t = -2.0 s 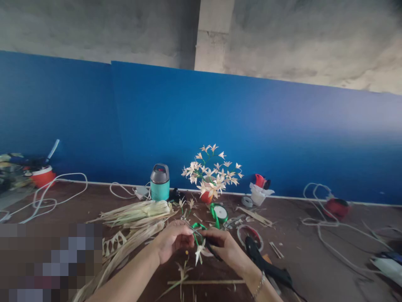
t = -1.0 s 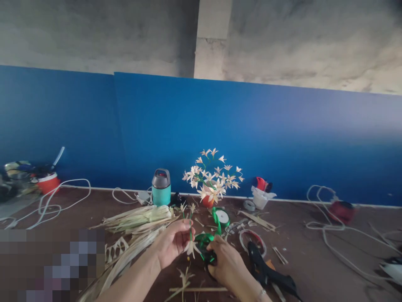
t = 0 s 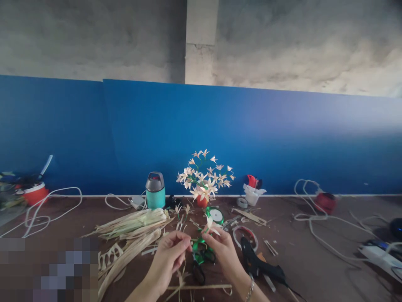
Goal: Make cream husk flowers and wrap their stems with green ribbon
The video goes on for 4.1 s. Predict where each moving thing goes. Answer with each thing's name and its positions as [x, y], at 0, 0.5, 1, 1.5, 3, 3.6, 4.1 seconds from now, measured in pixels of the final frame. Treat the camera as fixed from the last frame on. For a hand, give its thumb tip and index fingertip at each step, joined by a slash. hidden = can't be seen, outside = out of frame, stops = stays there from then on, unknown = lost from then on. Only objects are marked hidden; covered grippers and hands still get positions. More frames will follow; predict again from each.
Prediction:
cream husk flower with green-wrapped stem: [209, 226] [200, 241] [180, 214] [188, 209] stops
black-handled scissors: [199, 265] [199, 265] [199, 265] [199, 265] [202, 261] stops
left hand: [191, 239]/[190, 244] [191, 251]/[197, 252] [179, 230]/[179, 236] [183, 219]/[182, 224] [173, 247]/[177, 252] [184, 286]/[175, 270] [178, 280]/[177, 282]
right hand: [203, 235]/[203, 238] [195, 247]/[198, 252] [202, 235]/[199, 237] [203, 261]/[202, 254] [213, 265]/[207, 256] [216, 261]/[208, 253] [216, 262]/[207, 253]

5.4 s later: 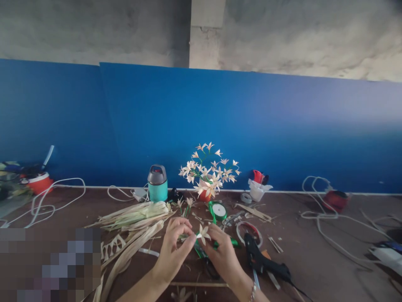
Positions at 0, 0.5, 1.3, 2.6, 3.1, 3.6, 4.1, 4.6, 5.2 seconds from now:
cream husk flower with bare stem: [202, 234] [198, 233] [199, 234] [185, 217] [162, 213] [160, 214] [161, 214] [162, 215] [172, 230]
left hand: [193, 234]/[193, 241] [193, 233]/[194, 239] [191, 238]/[197, 232] [186, 220]/[185, 225] [163, 216]/[162, 220] [160, 217]/[157, 224] [161, 219]/[159, 225] [164, 221]/[163, 228] [172, 230]/[173, 234]
right hand: [201, 237]/[204, 248] [206, 235]/[202, 234] [203, 235]/[203, 243] [210, 232]/[208, 234] [203, 235]/[202, 242] [195, 259]/[190, 261] [193, 238]/[190, 245] [193, 252]/[191, 253] [181, 248]/[179, 243]

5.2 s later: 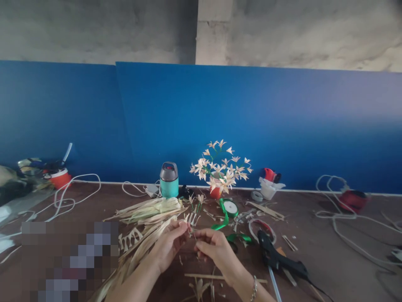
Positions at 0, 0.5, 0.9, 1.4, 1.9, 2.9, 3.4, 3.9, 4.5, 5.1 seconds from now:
cream husk flower with bare stem: [188, 226] [194, 231] [193, 231] [195, 232] [192, 227] [187, 229] [188, 229] stops
left hand: [187, 225]/[188, 229] [193, 235]/[195, 236] [188, 234]/[191, 235] [190, 237]/[192, 237] [193, 231]/[192, 236] [189, 233]/[192, 235] [190, 233]/[191, 235] [190, 233]/[189, 237] [190, 233]/[189, 236] [192, 233]/[191, 240]
right hand: [196, 243]/[193, 238] [203, 236]/[202, 239] [208, 237]/[203, 239] [208, 238]/[202, 241] [208, 237]/[203, 240] [195, 244]/[195, 246] stops

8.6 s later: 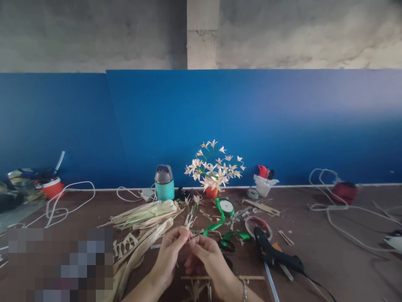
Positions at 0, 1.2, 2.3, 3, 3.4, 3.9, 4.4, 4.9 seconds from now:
cream husk flower with bare stem: [188, 231] [191, 233] [197, 232] [197, 233] [191, 228] [192, 225] [201, 224] [205, 227]
black hot glue gun: [273, 253] [273, 253] [273, 253] [273, 253] [273, 253] [271, 251] [262, 228] [228, 243]
left hand: [189, 232]/[190, 240] [193, 234]/[192, 242] [199, 242]/[197, 243] [197, 245]/[194, 247] [195, 238]/[191, 242] [196, 239]/[192, 239] [205, 234]/[201, 238] [208, 237]/[204, 243]
right hand: [190, 238]/[191, 248] [192, 239]/[193, 246] [200, 232]/[201, 227] [200, 232]/[201, 226] [221, 213]/[220, 211] [288, 259]/[267, 236] [254, 237]/[246, 225] [226, 256]/[225, 254]

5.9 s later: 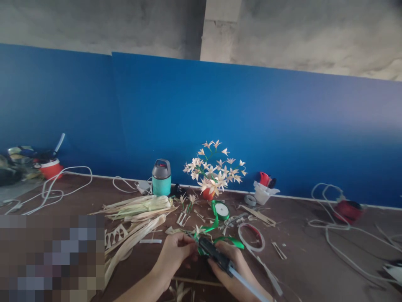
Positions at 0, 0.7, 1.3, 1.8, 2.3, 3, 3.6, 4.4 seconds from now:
cream husk flower with bare stem: [197, 231] [198, 231] [197, 231] [198, 230] [201, 234] [193, 226] [194, 227] [221, 214]
black hot glue gun: [217, 255] [216, 255] [216, 255] [217, 255] [223, 278] [263, 256] [285, 275] hidden
left hand: [200, 243]/[195, 246] [200, 244]/[194, 247] [200, 244]/[194, 247] [199, 242]/[195, 245] [194, 242]/[194, 247] [195, 235]/[190, 242] [194, 236]/[191, 241] [220, 225]/[214, 224]
right hand: [213, 260]/[212, 260] [213, 260]/[215, 265] [213, 260]/[215, 265] [212, 261]/[214, 264] [227, 291]/[228, 284] [272, 258]/[259, 245] [214, 209]/[215, 209] [223, 193]/[221, 193]

